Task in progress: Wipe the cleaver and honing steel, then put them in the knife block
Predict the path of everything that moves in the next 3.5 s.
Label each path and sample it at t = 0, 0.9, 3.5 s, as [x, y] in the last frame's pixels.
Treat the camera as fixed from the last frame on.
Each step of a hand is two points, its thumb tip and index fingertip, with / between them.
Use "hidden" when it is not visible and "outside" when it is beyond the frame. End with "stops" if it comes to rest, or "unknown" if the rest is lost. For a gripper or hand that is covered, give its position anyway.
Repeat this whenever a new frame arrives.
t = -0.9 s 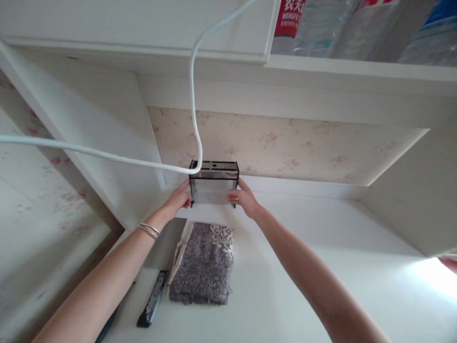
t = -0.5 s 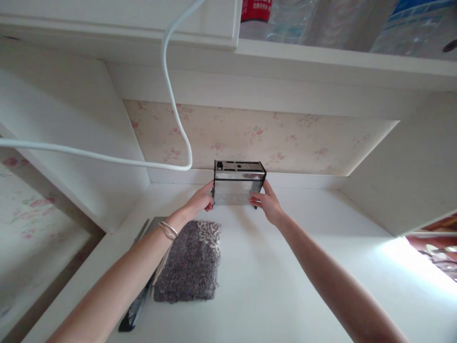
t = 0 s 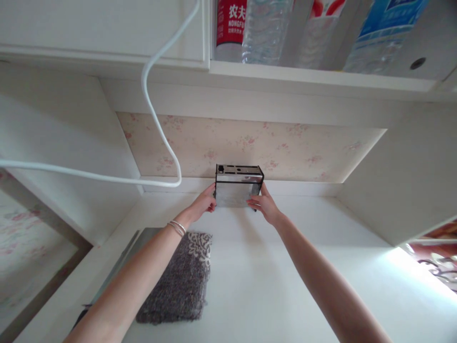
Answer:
cleaver with dark handle: [139, 248] [139, 248] [232, 271]
left hand: [215, 206]/[218, 184] [110, 322]/[114, 318] [222, 333]/[232, 313]
right hand: [251, 197]/[257, 180] [192, 265]/[192, 273] unknown

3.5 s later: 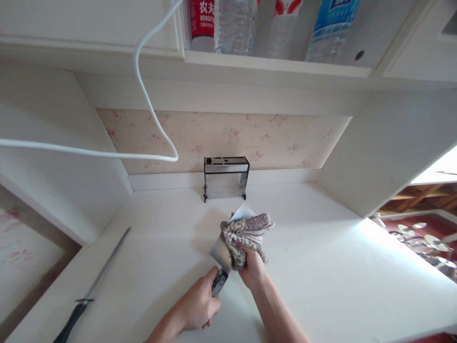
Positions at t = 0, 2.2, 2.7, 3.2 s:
cleaver with dark handle: [224, 252] [212, 222] [224, 219] [222, 222]
left hand: [216, 303]/[225, 286] [197, 255]/[194, 253] [208, 267]/[207, 260] [196, 270]/[202, 258]

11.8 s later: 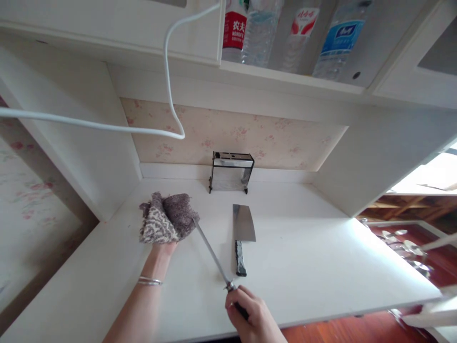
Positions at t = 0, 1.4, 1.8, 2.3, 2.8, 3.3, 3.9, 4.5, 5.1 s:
gray-brown patterned cloth: [168, 218] hidden [191, 227] [214, 233] [284, 212] [289, 227] stops
black-handled honing steel: [225, 278] [220, 259] [221, 245] stops
right hand: [230, 308]/[230, 315] [211, 266]/[213, 257] [225, 234]/[223, 232] [228, 226]/[227, 225] [290, 214]/[290, 212] [301, 247]/[304, 246] [179, 286]/[189, 293] [171, 297]/[176, 298] [174, 292]/[178, 293]

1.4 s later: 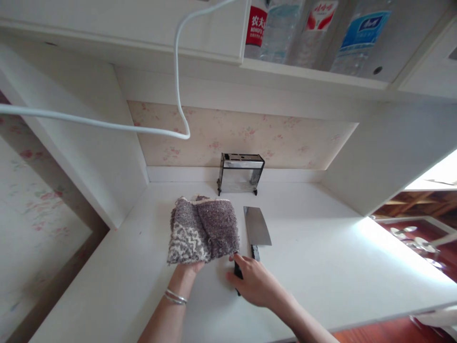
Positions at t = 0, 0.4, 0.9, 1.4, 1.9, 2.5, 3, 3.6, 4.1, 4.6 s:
gray-brown patterned cloth: hidden [204, 231] [230, 236] [302, 211] [303, 224] stops
black-handled honing steel: [237, 265] [237, 250] stops
right hand: [231, 274]/[230, 263] [244, 240]/[240, 238] [246, 230]/[244, 229] [307, 216]/[306, 214] [323, 250]/[323, 249] [204, 299]/[213, 305] [195, 311]/[198, 310] [199, 305]/[201, 305] [265, 251]/[250, 251] unknown

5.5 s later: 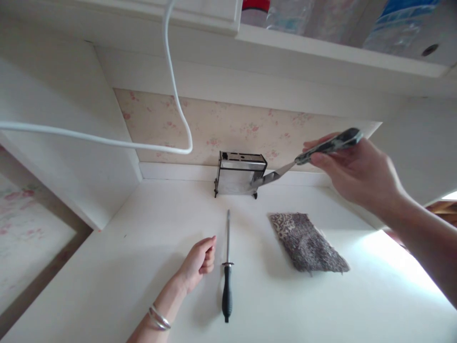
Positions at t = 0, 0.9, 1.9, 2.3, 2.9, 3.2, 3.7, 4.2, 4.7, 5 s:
cleaver with dark handle: [291, 166] [285, 138] [266, 153] [260, 158] [264, 156] stops
black-handled honing steel: [228, 265] [228, 265] [228, 265] [228, 265] [228, 265] [229, 266] [239, 213] [246, 108] [248, 118] [253, 121]
left hand: [217, 237]/[210, 251] [216, 235]/[209, 248] [216, 235]/[209, 248] [217, 236]/[209, 249] [219, 244]/[221, 245] [221, 278]/[240, 281] [244, 220]/[250, 214] [249, 98]/[243, 93] [250, 110]/[248, 104] [256, 113]/[255, 107]
right hand: [312, 155]/[314, 144] [316, 121]/[318, 122] unknown

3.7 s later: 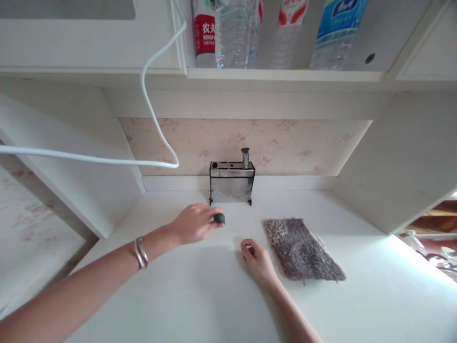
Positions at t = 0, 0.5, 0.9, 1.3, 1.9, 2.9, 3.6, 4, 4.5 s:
black and steel knife block: [231, 183] [231, 183] [231, 183] [231, 183] [231, 183] [236, 184] [282, 194] [283, 194] [276, 196]
black-handled honing steel: [218, 218] [217, 125] [223, 132] [229, 134] [232, 158] [288, 171] stops
left hand: [220, 225]/[226, 219] [217, 117]/[212, 113] [224, 126]/[221, 120] [230, 127]/[229, 123] [235, 161]/[232, 159] unknown
right hand: [243, 246]/[241, 248] [244, 247]/[240, 248] [243, 248]/[239, 249] [243, 249]/[238, 250] [242, 249]/[239, 250] [256, 166]/[253, 169] [312, 177]/[307, 177] [312, 189]/[314, 186] [223, 244]/[222, 263]

